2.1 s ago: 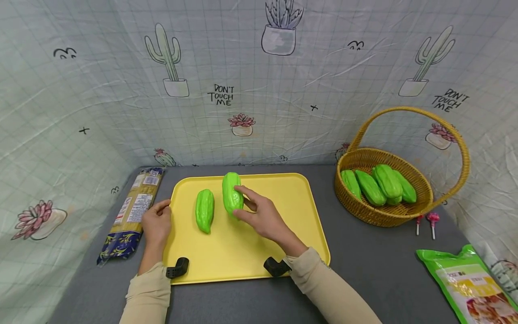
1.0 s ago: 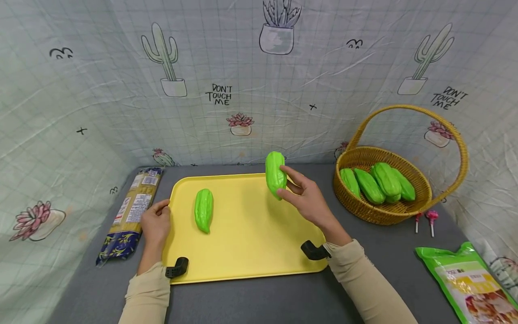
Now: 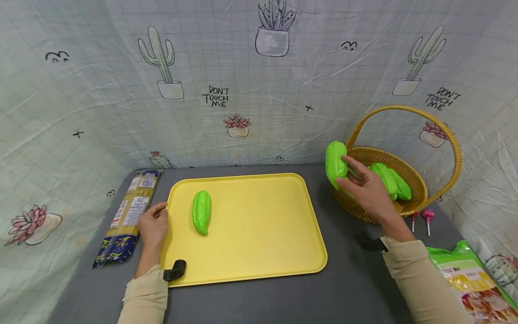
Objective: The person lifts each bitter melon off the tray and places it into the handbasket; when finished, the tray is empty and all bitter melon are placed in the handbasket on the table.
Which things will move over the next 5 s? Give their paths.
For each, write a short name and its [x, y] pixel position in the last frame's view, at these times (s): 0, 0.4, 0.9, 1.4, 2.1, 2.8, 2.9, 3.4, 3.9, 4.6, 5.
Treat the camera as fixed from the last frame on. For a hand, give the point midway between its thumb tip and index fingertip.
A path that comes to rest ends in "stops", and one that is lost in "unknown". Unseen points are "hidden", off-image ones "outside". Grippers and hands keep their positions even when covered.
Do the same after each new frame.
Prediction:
green bitter melon: [336, 165] [356, 167] [364, 177] [366, 180] [379, 177] stops
right hand: [339, 167] [359, 167] [365, 174] [368, 177] [380, 174] [381, 176] [382, 176] [382, 173] [379, 167] [360, 169] [348, 171]

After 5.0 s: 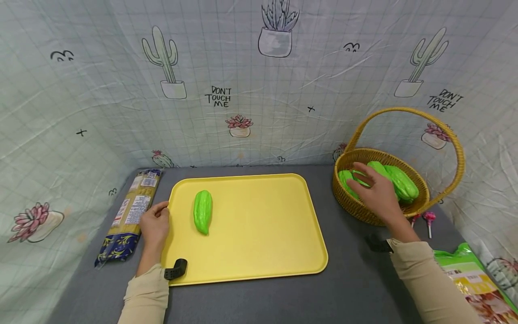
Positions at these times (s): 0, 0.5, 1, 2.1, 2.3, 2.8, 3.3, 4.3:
right hand: [350, 171] [334, 173] [317, 175] [270, 189] [263, 191] [245, 198] [229, 206] [208, 210]

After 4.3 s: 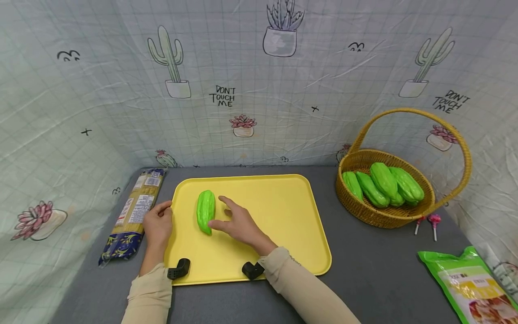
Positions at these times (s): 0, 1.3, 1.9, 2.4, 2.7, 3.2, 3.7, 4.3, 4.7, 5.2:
green bitter melon: [206, 212] [205, 211] [204, 211] [202, 209] [205, 206] [211, 200] [220, 194] [240, 183] [256, 178] [278, 174]
right hand: [211, 209] [196, 211] [197, 212] [196, 210] [198, 208] [205, 203] [215, 196] [237, 186] [253, 180] [276, 176]

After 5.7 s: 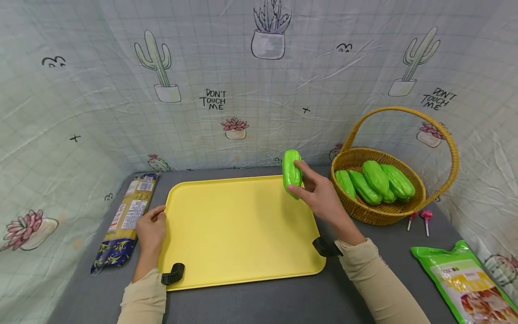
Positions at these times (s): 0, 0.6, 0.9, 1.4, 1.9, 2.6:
green bitter melon: [292, 173] [321, 170] [335, 170] [348, 175] [354, 178] [357, 178]
right hand: [291, 173] [321, 170] [334, 168] [347, 169] [351, 174] [360, 166]

